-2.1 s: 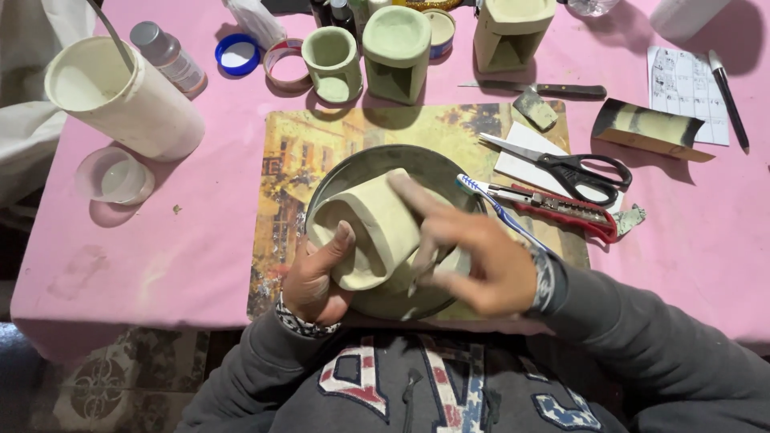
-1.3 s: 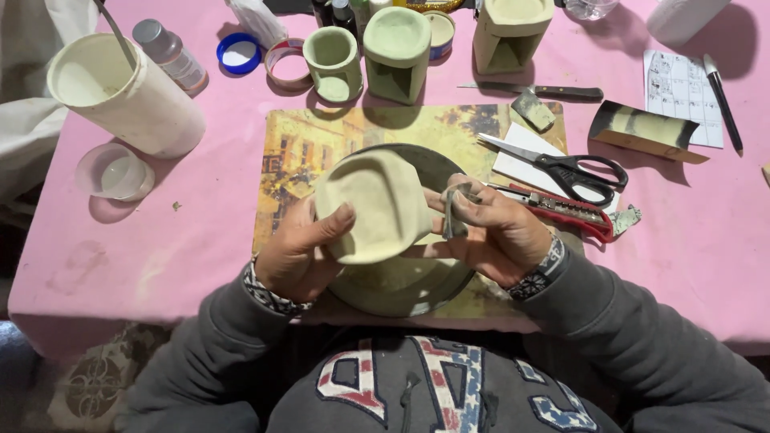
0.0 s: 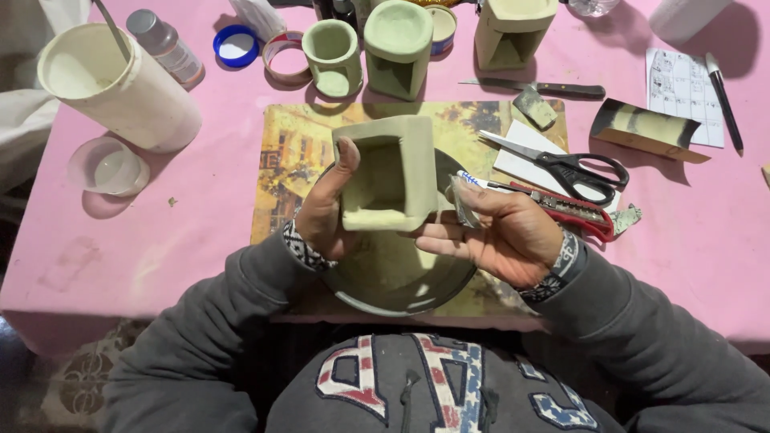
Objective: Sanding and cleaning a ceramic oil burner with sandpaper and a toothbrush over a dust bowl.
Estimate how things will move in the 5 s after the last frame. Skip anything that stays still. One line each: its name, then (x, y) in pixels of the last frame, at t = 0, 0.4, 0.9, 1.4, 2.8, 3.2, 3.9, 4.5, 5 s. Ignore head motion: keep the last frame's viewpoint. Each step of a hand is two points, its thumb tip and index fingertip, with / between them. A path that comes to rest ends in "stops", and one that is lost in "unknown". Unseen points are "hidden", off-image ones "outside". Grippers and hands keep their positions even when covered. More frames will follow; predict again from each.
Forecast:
pale square ceramic oil burner: (386, 174) (382, 190) (378, 199) (356, 198) (350, 192) (352, 187) (349, 193) (350, 190) (360, 193)
folded dusty gray sandpaper piece: (464, 201) (451, 207) (452, 198) (463, 195) (443, 197) (454, 185) (424, 238) (453, 176) (417, 239)
left hand: (343, 140)/(396, 145) (356, 176)/(383, 154) (349, 241)/(350, 157) (338, 232)/(334, 165) (339, 213)/(339, 179) (330, 204)/(344, 170) (326, 200)/(349, 170) (332, 202)/(348, 171) (336, 209)/(355, 174)
right hand: (463, 183)/(424, 186) (448, 187)/(415, 190) (445, 187)/(419, 189) (451, 187)/(442, 190) (427, 196)/(441, 192) (431, 203)/(440, 200) (410, 215)/(425, 211) (435, 186)/(445, 184) (427, 219)/(427, 221)

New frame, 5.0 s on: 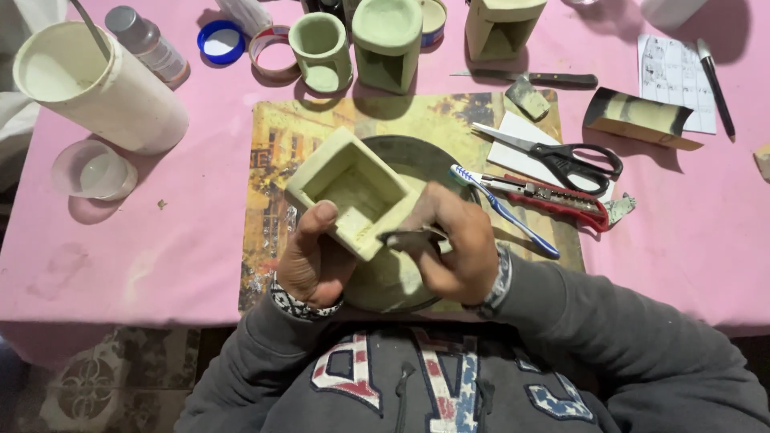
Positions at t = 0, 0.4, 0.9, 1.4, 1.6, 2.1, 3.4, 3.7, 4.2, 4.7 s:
pale square ceramic oil burner: (353, 194) (340, 197) (345, 187) (353, 188) (342, 185) (346, 180) (348, 187) (343, 184) (343, 187) (337, 184)
folded dusty gray sandpaper piece: (411, 238) (455, 175) (407, 236) (401, 239) (441, 212) (418, 234) (400, 248) (412, 234) (409, 232) (440, 210)
left hand: (329, 210)/(347, 174) (319, 219)/(328, 162) (329, 205)/(341, 147) (343, 207)/(356, 145) (329, 202)/(342, 140) (333, 192)/(349, 140) (321, 183)/(354, 144) (317, 185)/(348, 141) (319, 189)/(343, 140) (312, 185)/(344, 140)
right hand: (420, 218)/(421, 220) (446, 172)/(452, 167) (412, 245)/(394, 238) (408, 240)/(386, 236) (449, 216)/(432, 210) (420, 232)/(405, 226) (414, 229)/(394, 222) (427, 220)/(405, 210) (427, 222)/(403, 210) (449, 213)/(428, 192)

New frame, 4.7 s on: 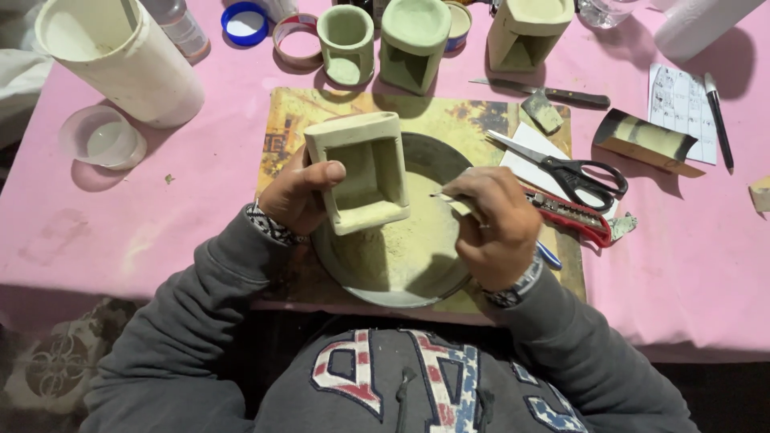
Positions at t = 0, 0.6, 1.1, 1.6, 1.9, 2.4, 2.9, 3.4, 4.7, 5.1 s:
pale square ceramic oil burner: (357, 172) (359, 170) (374, 176) (367, 175) (362, 173) (362, 173) (360, 173) (363, 172) (360, 163) (360, 165)
folded dusty gray sandpaper piece: (461, 207) (445, 209) (434, 228) (411, 248) (409, 248) (434, 218) (427, 221) (407, 235) (442, 190) (433, 211)
left hand: (336, 170)/(367, 128) (339, 169)/(363, 127) (363, 179)/(374, 133) (366, 176)/(366, 128) (364, 171)/(361, 126) (364, 170)/(361, 133) (367, 171)/(356, 127) (367, 171)/(362, 128) (341, 171)/(356, 105) (319, 174)/(360, 117)
right hand: (468, 211)/(451, 187) (461, 213)/(439, 193) (461, 236)/(433, 208) (427, 233)/(421, 221) (428, 233)/(417, 219) (431, 222)/(429, 207) (433, 222)/(424, 205) (422, 227)/(418, 214) (468, 209)/(440, 189) (466, 216)/(434, 193)

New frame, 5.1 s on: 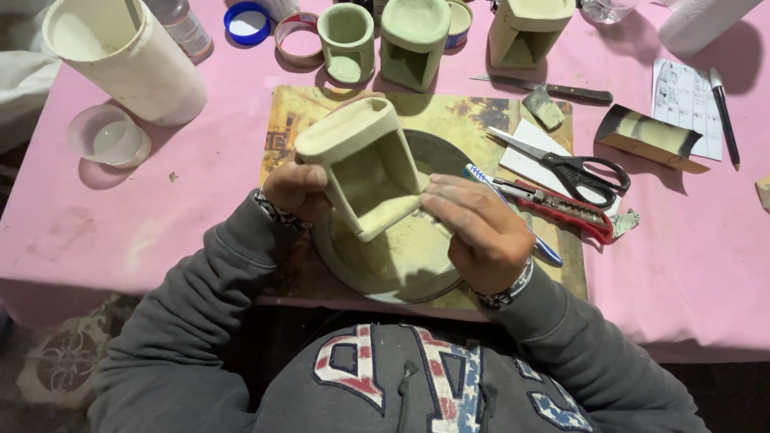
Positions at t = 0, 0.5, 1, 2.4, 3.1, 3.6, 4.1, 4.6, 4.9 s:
pale square ceramic oil burner: (360, 167) (351, 187) (360, 203) (369, 215) stops
folded dusty gray sandpaper piece: (431, 210) (449, 210) (447, 214) (430, 219) (434, 221) (440, 210) (443, 203) stops
left hand: (319, 176)/(359, 121) (301, 202)/(378, 112) (312, 218)/(393, 130) (321, 240)/(400, 147) (320, 245)/(400, 150) (320, 236)/(395, 144) (324, 233)/(396, 147) stops
right hand: (464, 215)/(431, 193) (463, 213)/(437, 192) (464, 212)/(442, 181) (439, 202)/(429, 183) (444, 208)/(434, 184) (444, 198)/(436, 180) (443, 198)/(439, 179) (434, 193)/(437, 174) (434, 198)/(438, 179)

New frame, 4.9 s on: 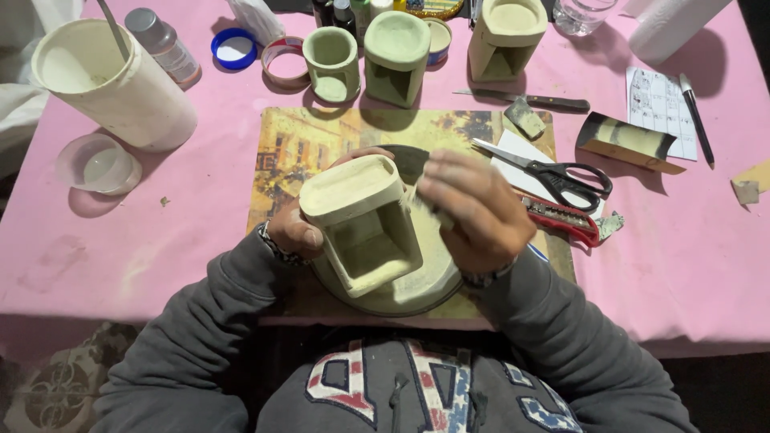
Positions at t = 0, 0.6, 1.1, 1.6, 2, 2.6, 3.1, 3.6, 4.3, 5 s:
folded dusty gray sandpaper piece: (428, 209) (429, 223) (434, 206) (429, 200) (419, 226) (479, 183) (423, 231) (411, 244) (405, 249) (408, 259)
left hand: (315, 239)/(384, 159) (311, 247)/(388, 164) (307, 245)/(388, 164) (309, 240)/(387, 160) (314, 244)/(388, 165) (322, 234)/(366, 153) (376, 250)/(358, 168) (381, 275)/(346, 178) stops
right hand: (421, 204)/(423, 186) (426, 206)/(421, 189) (442, 203)/(418, 185) (436, 196)/(420, 180) (417, 204)/(416, 186) (485, 181)/(472, 162) (450, 235)/(431, 209) (433, 242)/(415, 223) (417, 252)/(408, 234) (421, 263)/(409, 241)

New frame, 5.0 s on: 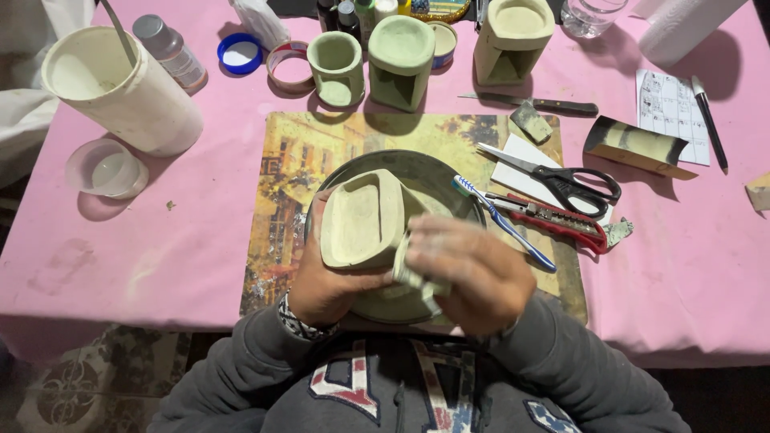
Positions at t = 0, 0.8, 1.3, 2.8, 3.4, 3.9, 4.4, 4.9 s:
folded dusty gray sandpaper piece: (414, 265) (421, 257) (452, 215) (429, 260) (425, 271) (458, 218) (446, 217) (452, 221)
left hand: (391, 282)/(353, 187) (391, 285)/(356, 188) (386, 284)/(356, 189) (392, 285)/(363, 193) (391, 282)/(363, 195) (388, 275)/(358, 193) (378, 269)/(348, 191) (382, 272)/(351, 192)
right hand: (427, 269)/(415, 247) (429, 244)/(419, 234) (439, 222)/(442, 206) (437, 267)/(422, 248) (424, 268)/(421, 249) (447, 216)/(442, 206) (447, 219)/(453, 195) (438, 230)/(440, 204)

